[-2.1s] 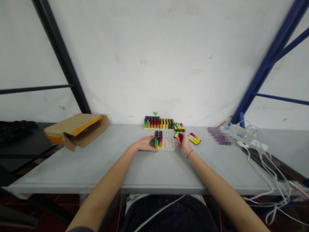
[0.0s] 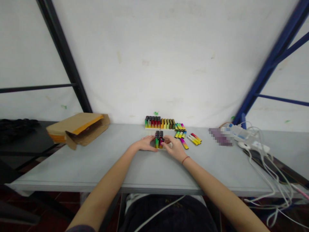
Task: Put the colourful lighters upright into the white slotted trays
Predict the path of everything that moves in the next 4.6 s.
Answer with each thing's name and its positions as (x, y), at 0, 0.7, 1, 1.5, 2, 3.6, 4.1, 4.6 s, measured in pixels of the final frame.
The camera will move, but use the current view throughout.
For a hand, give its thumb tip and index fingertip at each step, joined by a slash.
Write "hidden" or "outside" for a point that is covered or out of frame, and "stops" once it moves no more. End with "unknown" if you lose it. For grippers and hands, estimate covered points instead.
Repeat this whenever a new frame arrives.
purple and yellow lighter: (184, 144) (183, 142) (182, 138) (183, 136) hidden (180, 132) (168, 136) (165, 136)
right hand: (163, 144)/(162, 139) (181, 142)/(184, 142) (180, 140)/(180, 139) (183, 128)/(180, 137) unknown

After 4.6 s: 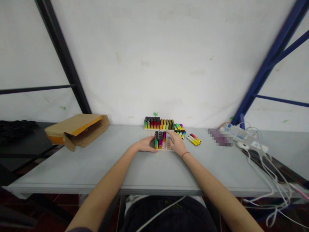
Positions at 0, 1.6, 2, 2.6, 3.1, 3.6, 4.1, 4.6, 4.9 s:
red and yellow lighter: (195, 137) hidden (183, 138) (183, 138) (186, 137) (186, 137) (170, 136) (168, 138) (165, 138)

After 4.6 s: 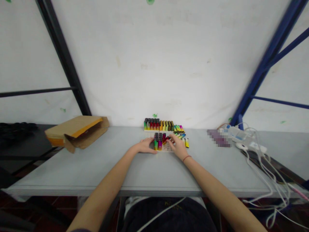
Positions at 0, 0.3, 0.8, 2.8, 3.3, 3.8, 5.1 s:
silver and yellow lighter: (187, 143) (187, 143) (187, 139) hidden hidden hidden (165, 140)
right hand: (168, 141)/(167, 137) (169, 142)/(163, 136) (185, 139)/(184, 139) unknown

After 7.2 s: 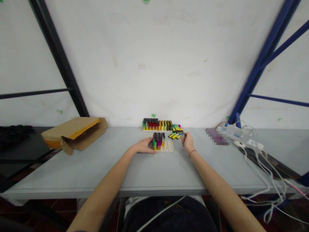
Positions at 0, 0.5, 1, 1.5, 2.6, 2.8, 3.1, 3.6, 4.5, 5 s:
silver and yellow lighter: hidden hidden (179, 134) (167, 142) (163, 144) stops
blue and yellow lighter: (180, 135) (180, 135) (180, 135) (180, 135) (181, 135) (181, 135) (183, 137) (181, 135) (187, 136) (187, 136)

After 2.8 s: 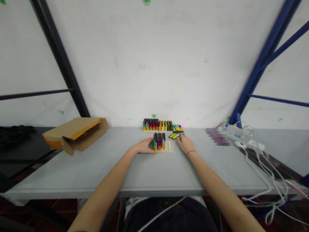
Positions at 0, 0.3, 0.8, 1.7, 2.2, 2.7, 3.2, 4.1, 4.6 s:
blue and yellow lighter: (182, 135) (183, 138) (181, 136) (188, 136) (188, 137) (181, 132) (167, 140) (164, 145) (164, 146)
right hand: (179, 138)/(179, 139) (186, 142)/(184, 137) (177, 134)/(176, 137) (189, 132)/(188, 138) (189, 131)/(187, 138) (179, 131)/(178, 132) (167, 139)/(168, 139) (165, 144)/(164, 138) (174, 136)/(171, 134)

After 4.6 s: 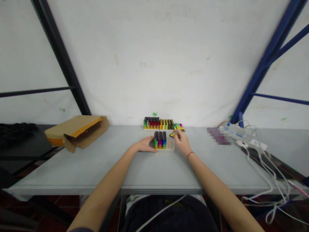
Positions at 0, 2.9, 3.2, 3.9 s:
bronze and yellow lighter: (173, 135) (187, 135) (182, 136) (170, 137)
right hand: (175, 135)/(172, 133) (188, 129)/(187, 136) unknown

